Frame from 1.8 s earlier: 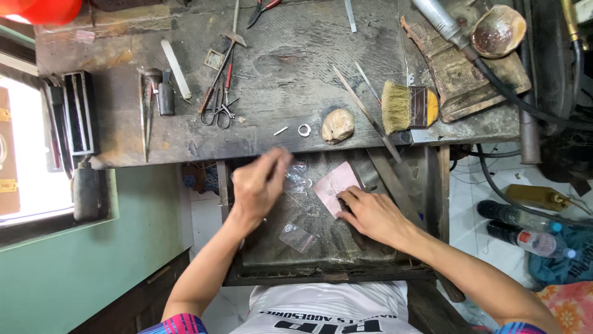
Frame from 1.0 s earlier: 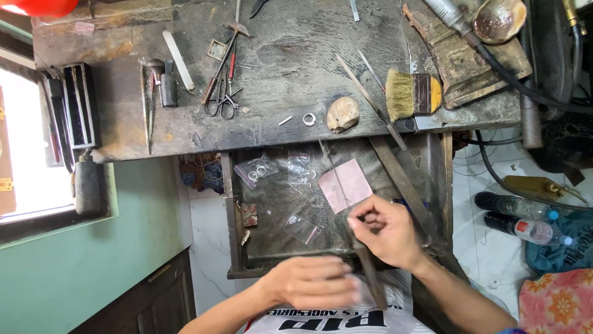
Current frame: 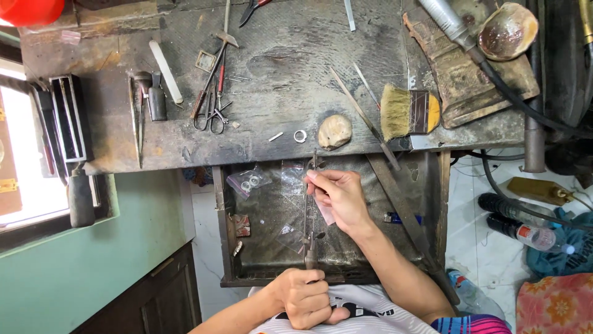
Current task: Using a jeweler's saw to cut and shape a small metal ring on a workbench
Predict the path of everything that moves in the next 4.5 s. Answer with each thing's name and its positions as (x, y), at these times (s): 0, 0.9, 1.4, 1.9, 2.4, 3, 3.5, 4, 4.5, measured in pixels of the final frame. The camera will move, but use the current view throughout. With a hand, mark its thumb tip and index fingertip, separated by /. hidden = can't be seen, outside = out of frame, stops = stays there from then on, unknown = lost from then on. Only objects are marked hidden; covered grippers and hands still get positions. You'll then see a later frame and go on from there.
jeweler's saw: (310, 209) (312, 202) (310, 206) (306, 208) (325, 211) (390, 172) (382, 166) (394, 165) (398, 162)
small silver metal strip: (276, 136) (276, 136) (276, 136) (276, 136) (276, 136) (288, 134) (285, 139) (292, 142) hidden
left hand: (350, 311)/(313, 311) (345, 299)/(313, 307) (332, 301)/(302, 306) (316, 297)/(289, 306) (350, 333)/(367, 312) (279, 136)/(285, 137) (285, 150)/(274, 136) (244, 78)/(255, 67) (323, 151)/(335, 133)
right hand: (309, 175)/(303, 182) (331, 169)/(333, 164) (321, 164)/(322, 168) (321, 160)/(320, 173) (359, 308)/(336, 266) (367, 237)/(365, 213) (360, 226)/(360, 233) (368, 222)/(367, 227) (372, 221)/(369, 224)

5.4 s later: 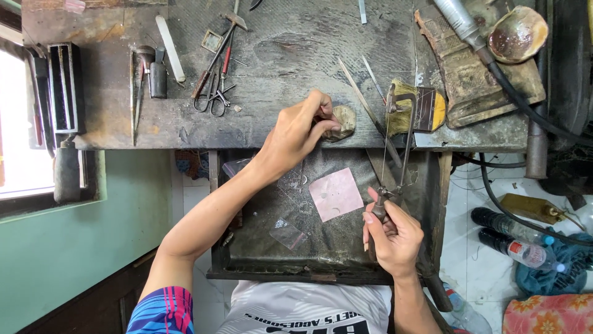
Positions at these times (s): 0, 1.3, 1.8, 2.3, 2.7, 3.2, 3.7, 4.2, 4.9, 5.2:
jeweler's saw: (398, 153) (396, 148) (415, 139) (376, 132) (322, 136) stops
small silver metal strip: hidden (290, 128) (316, 131) (330, 127) stops
left hand: (336, 120)/(323, 117) (292, 135)/(288, 112) (310, 131)/(316, 127) (324, 130)/(326, 126) (328, 129)/(329, 124) stops
right hand: (369, 212)/(365, 212) (366, 206)/(359, 213) (372, 199)/(362, 205) (361, 185)/(371, 157) (347, 173)/(345, 155) stops

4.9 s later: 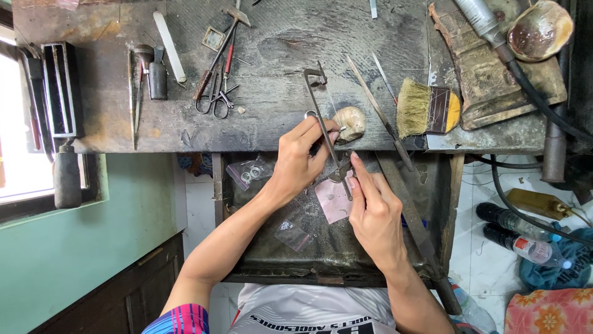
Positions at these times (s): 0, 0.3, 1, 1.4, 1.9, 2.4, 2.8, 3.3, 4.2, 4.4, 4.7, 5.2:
jeweler's saw: (329, 139) (330, 140) (330, 139) (332, 140) (332, 140) (336, 155) (339, 158) (336, 154) (339, 157) (340, 161) (343, 166) (344, 165)
right hand: (354, 180)/(352, 158) (356, 181)/(353, 157) (354, 179)/(351, 155) (355, 179)/(353, 155) (354, 179)/(353, 156) (356, 190)/(356, 168) (360, 192)/(359, 171) (360, 191)/(359, 169) (366, 199)/(363, 174) (364, 202)/(363, 179) (366, 204)/(366, 184) (368, 206)/(366, 183)

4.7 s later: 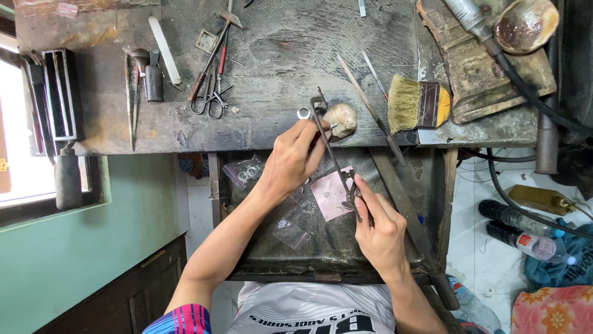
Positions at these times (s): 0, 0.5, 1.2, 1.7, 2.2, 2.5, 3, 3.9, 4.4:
jeweler's saw: (335, 162) (335, 162) (334, 161) (338, 166) (338, 166) (338, 167) (334, 137) (326, 133) (324, 131)
right hand: (359, 200)/(357, 179) (360, 201)/(358, 179) (359, 202)/(357, 179) (358, 197)/(353, 178) (356, 197)/(352, 178) (357, 197)/(354, 179) (355, 177)/(350, 157) (345, 171)/(342, 150) (346, 169)/(343, 148)

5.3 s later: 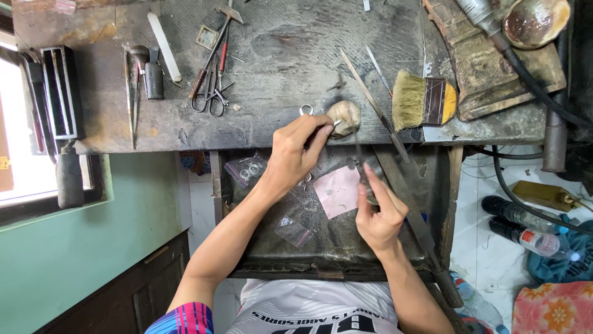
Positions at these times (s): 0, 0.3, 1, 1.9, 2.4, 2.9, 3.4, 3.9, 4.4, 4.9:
jeweler's saw: (358, 148) (371, 139) (408, 130) (406, 123) (418, 133) (446, 138) (444, 127) (433, 113) (439, 111) (430, 113)
small silver metal strip: (336, 122) (337, 122) (330, 133) (349, 187) (355, 201) (370, 197) (369, 185) (358, 180) stops
red-handled pliers: outside outside outside outside outside outside (234, 4) (297, 193) (332, 180) (344, 184)
left hand: (329, 128)/(333, 125) (329, 127)/(333, 123) (319, 138)/(332, 128) (348, 192)/(350, 183) (344, 197)/(347, 176) outside outside (294, 170)/(304, 180) (324, 187)/(348, 157) (339, 188)/(360, 164)
right hand: (362, 182)/(363, 164) (369, 182)/(372, 168) (381, 185)/(381, 169) (358, 197)/(368, 180) (363, 202)/(378, 186) (379, 203)/(399, 187) (378, 193)/(400, 179) (368, 183)/(382, 169) (365, 181)/(380, 170) (361, 184)/(377, 169)

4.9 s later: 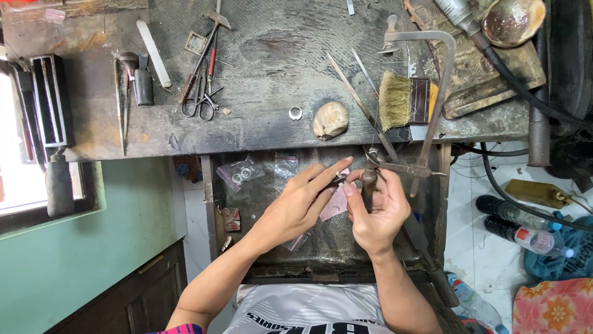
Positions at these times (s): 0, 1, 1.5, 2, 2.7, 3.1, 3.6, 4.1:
jeweler's saw: (415, 111) (418, 112) (431, 110) (442, 116) (394, 125) (392, 122) (396, 126) (385, 124)
small silver metal strip: (344, 179) (359, 191) (351, 186) (350, 183) (339, 177) (339, 179) (250, 104) (149, 30)
red-handled pliers: (332, 184) (334, 196) (327, 186) (323, 184) (328, 181) (326, 186) (246, 120) (149, 44)
flat white nail file: (154, 54) (154, 54) (154, 54) (154, 54) (154, 54) (154, 54) (154, 54) (155, 34)
left hand: (329, 189)/(348, 164) (337, 200)/(336, 210) (340, 186)/(342, 190) (344, 185)/(347, 187) (316, 190)/(333, 171) (323, 191)/(340, 175) (244, 132)/(251, 113) (158, 55)/(147, 60)
right hand: (351, 184)/(366, 169) (338, 211)/(371, 161) (341, 195)/(376, 159) (346, 194)/(380, 166) (339, 185)/(362, 168) (342, 190)/(362, 170) (355, 190)/(375, 163) (357, 195)/(371, 164)

